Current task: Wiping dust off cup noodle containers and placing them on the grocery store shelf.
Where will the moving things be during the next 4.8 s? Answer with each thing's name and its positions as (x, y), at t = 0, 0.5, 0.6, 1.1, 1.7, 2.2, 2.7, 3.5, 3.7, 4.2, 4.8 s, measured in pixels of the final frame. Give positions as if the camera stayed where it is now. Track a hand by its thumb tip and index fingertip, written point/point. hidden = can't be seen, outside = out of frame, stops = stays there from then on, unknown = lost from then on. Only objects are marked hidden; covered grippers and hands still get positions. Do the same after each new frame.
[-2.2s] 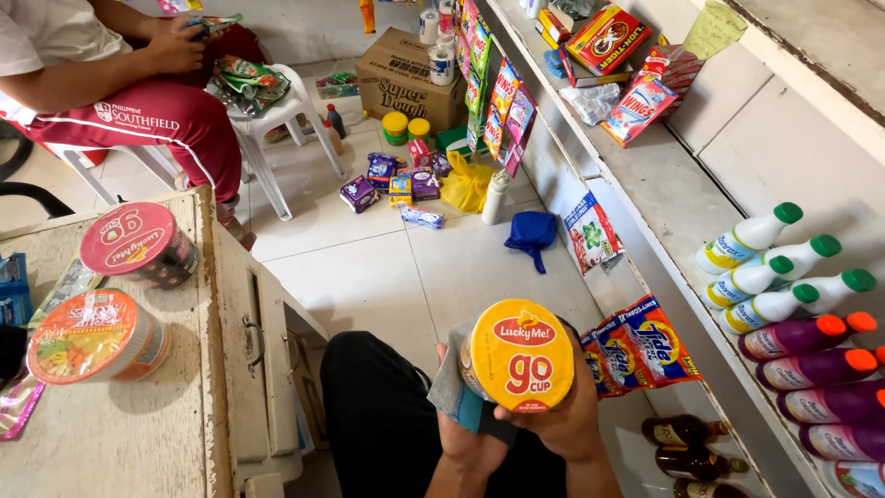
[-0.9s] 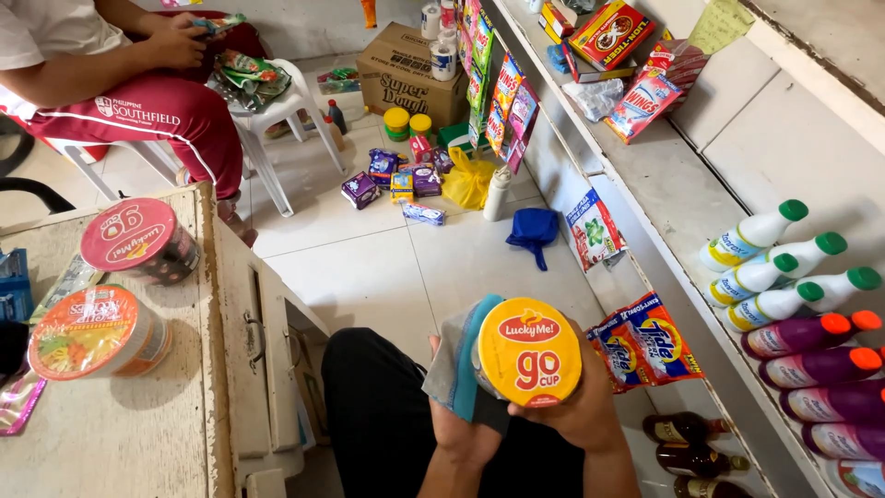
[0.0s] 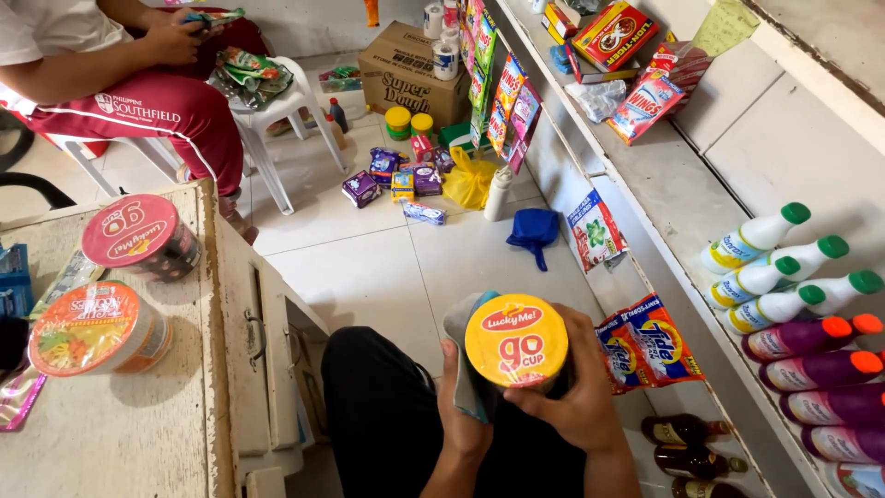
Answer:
yellow Lucky Me noodle cup: (516, 347) (508, 383) (510, 390) (495, 365) (500, 375) (509, 346) (507, 345) (536, 339) (540, 340) (535, 343) (532, 345)
gray and blue cloth: (463, 353) (472, 330) (473, 330) (458, 324) (463, 324) (456, 354) (459, 333) (481, 320) (486, 313) (483, 331) (478, 332)
left hand: (440, 345)/(488, 325) (428, 351)/(482, 341) (430, 352)/(486, 340) (420, 351)/(472, 330) (420, 352)/(477, 338) (427, 345)/(483, 319) (434, 342)/(480, 318) (467, 334)/(507, 316) (470, 327)/(509, 316) (466, 333)/(502, 320) (460, 335)/(499, 340)
right hand: (505, 399)/(536, 316) (529, 445)/(527, 327) (537, 445)/(524, 328) (525, 397)/(523, 329) (524, 433)/(527, 332) (519, 405)/(540, 318) (537, 387)/(543, 312) (552, 380)/(563, 314) (523, 394)/(560, 324) (536, 391)/(567, 319) (539, 392)/(557, 315)

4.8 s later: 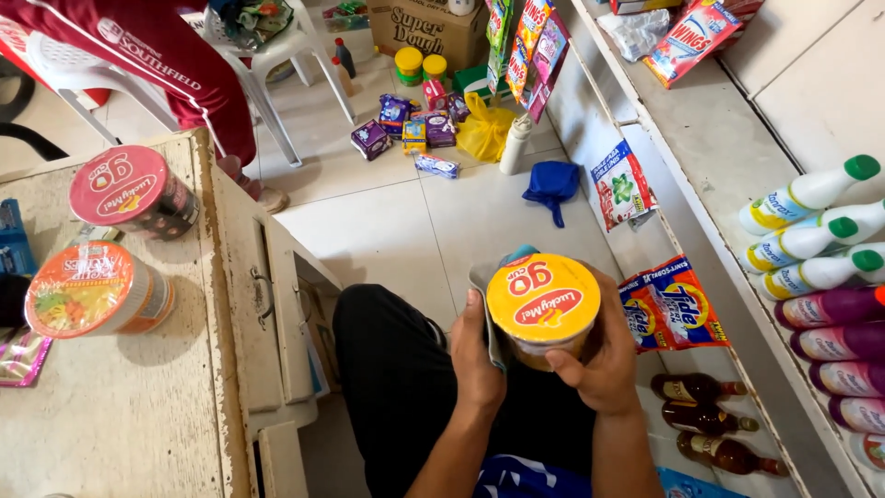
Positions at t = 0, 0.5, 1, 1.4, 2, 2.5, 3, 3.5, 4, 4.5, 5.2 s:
yellow Lucky Me noodle cup: (543, 308) (529, 303) (535, 310) (537, 304) (534, 309) (544, 303) (528, 318) (527, 313) (529, 307) (541, 297) (555, 292)
gray and blue cloth: (485, 293) (479, 292) (484, 294) (486, 294) (483, 281) (488, 301) (483, 279) (485, 272) (481, 272) (489, 287) (496, 304)
right hand: (549, 357)/(571, 277) (558, 336)/(565, 265) (526, 364)/(562, 270) (522, 356)/(577, 268) (518, 361)/(571, 268) (524, 357)/(586, 266) (515, 377)/(563, 272) (510, 368)/(567, 271) (510, 357)/(573, 270) (519, 344)/(589, 264) (533, 340)/(601, 259)

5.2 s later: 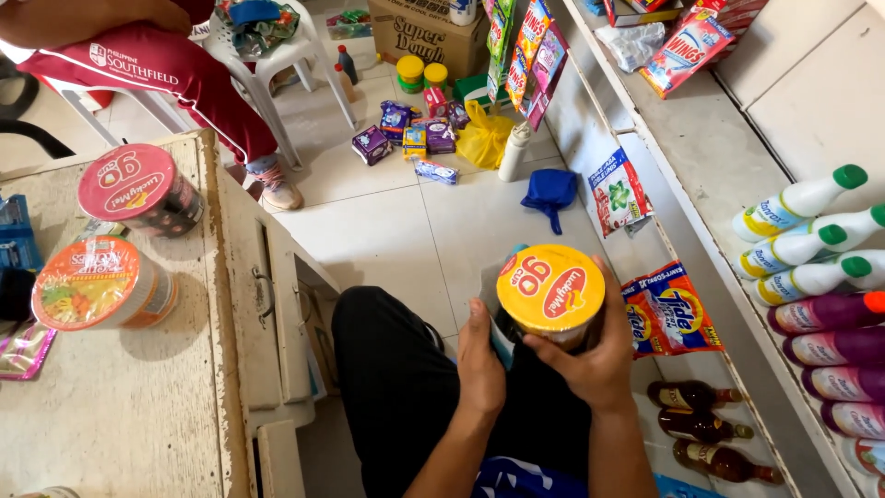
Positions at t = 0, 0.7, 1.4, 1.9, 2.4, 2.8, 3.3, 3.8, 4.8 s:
yellow Lucky Me noodle cup: (550, 296) (526, 323) (547, 314) (554, 307) (541, 310) (542, 307) (541, 304) (534, 321) (535, 298)
gray and blue cloth: (494, 307) (481, 288) (491, 324) (487, 317) (477, 317) stops
left hand: (474, 306)/(512, 297) (454, 294)/(501, 292) (473, 316)/(501, 283) (494, 329)/(522, 298) (469, 314)/(509, 315) (462, 313)/(500, 303) (484, 317)/(504, 304) (475, 321)/(500, 311) (484, 322)/(505, 301)
right hand: (529, 342)/(595, 264) (510, 375)/(565, 286) (520, 366)/(594, 282) (528, 357)/(596, 273) (520, 356)/(586, 272) (518, 352)/(588, 274) (517, 347)/(586, 271) (527, 375)/(561, 277) (511, 335)/(577, 268)

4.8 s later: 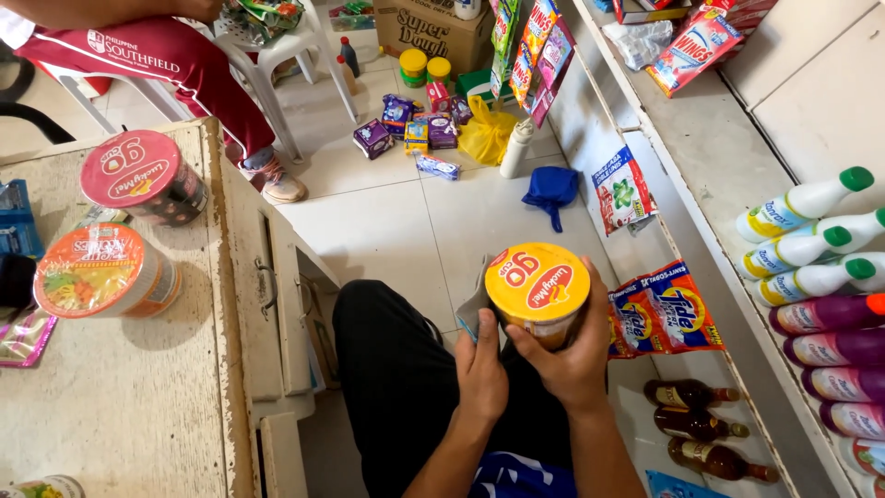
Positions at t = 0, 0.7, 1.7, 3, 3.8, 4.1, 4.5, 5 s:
yellow Lucky Me noodle cup: (538, 292) (545, 287) (573, 283) (629, 338) (632, 334) (609, 314) (629, 300) (615, 307)
gray and blue cloth: (476, 310) (477, 304) (490, 300) (547, 337) (553, 320) (548, 330) stops
left hand: (486, 316)/(507, 295) (483, 315)/(509, 293) (487, 316)/(510, 305) (560, 324)/(581, 334) (540, 319)/(563, 310) (559, 328)/(577, 317) (564, 334)/(594, 316) (567, 331)/(594, 316)
right hand: (513, 329)/(581, 262) (512, 321)/(596, 264) (541, 328)/(630, 263) (576, 383)/(695, 310) (672, 383)/(658, 304) (674, 339)/(658, 293) (610, 343)/(671, 293) (669, 336)/(674, 288)

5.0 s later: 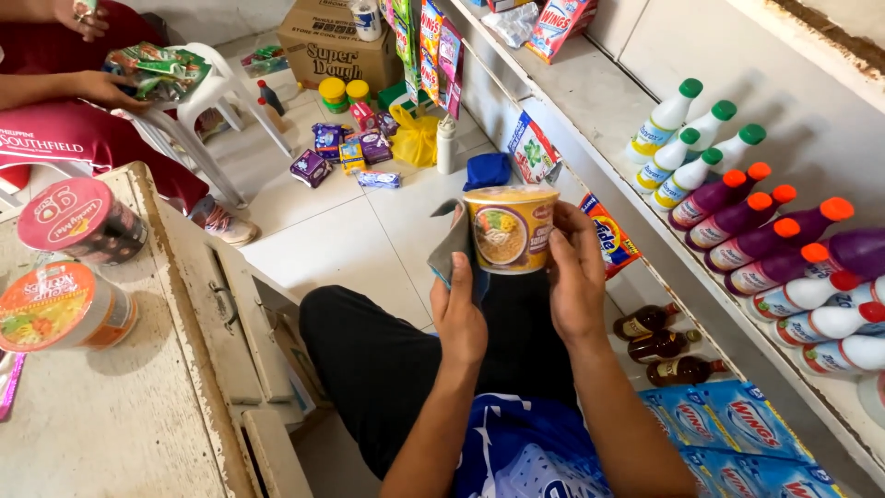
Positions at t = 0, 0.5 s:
yellow Lucky Me noodle cup: (512, 228) (534, 226)
right hand: (552, 236)/(555, 202) (486, 263)/(568, 207)

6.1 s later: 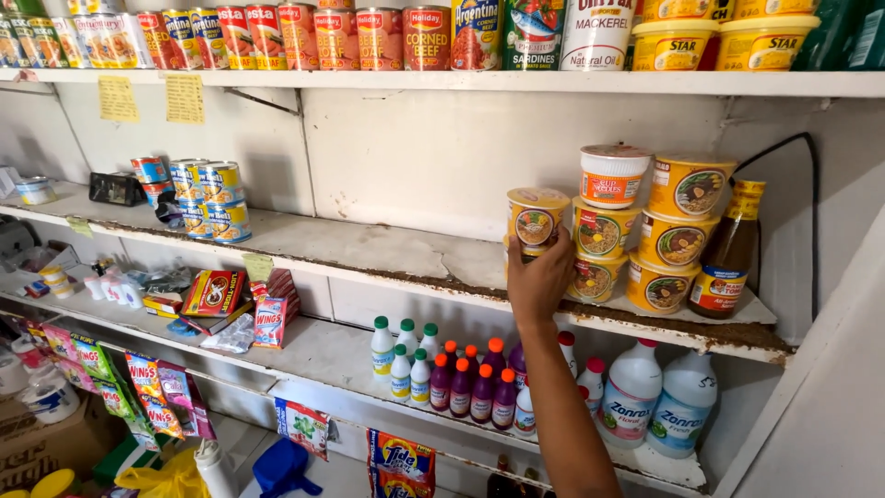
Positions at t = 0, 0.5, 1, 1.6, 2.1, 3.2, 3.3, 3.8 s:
right hand: (511, 239)/(559, 225) (502, 259)/(550, 234) (328, 432)/(346, 371) outside outside unknown

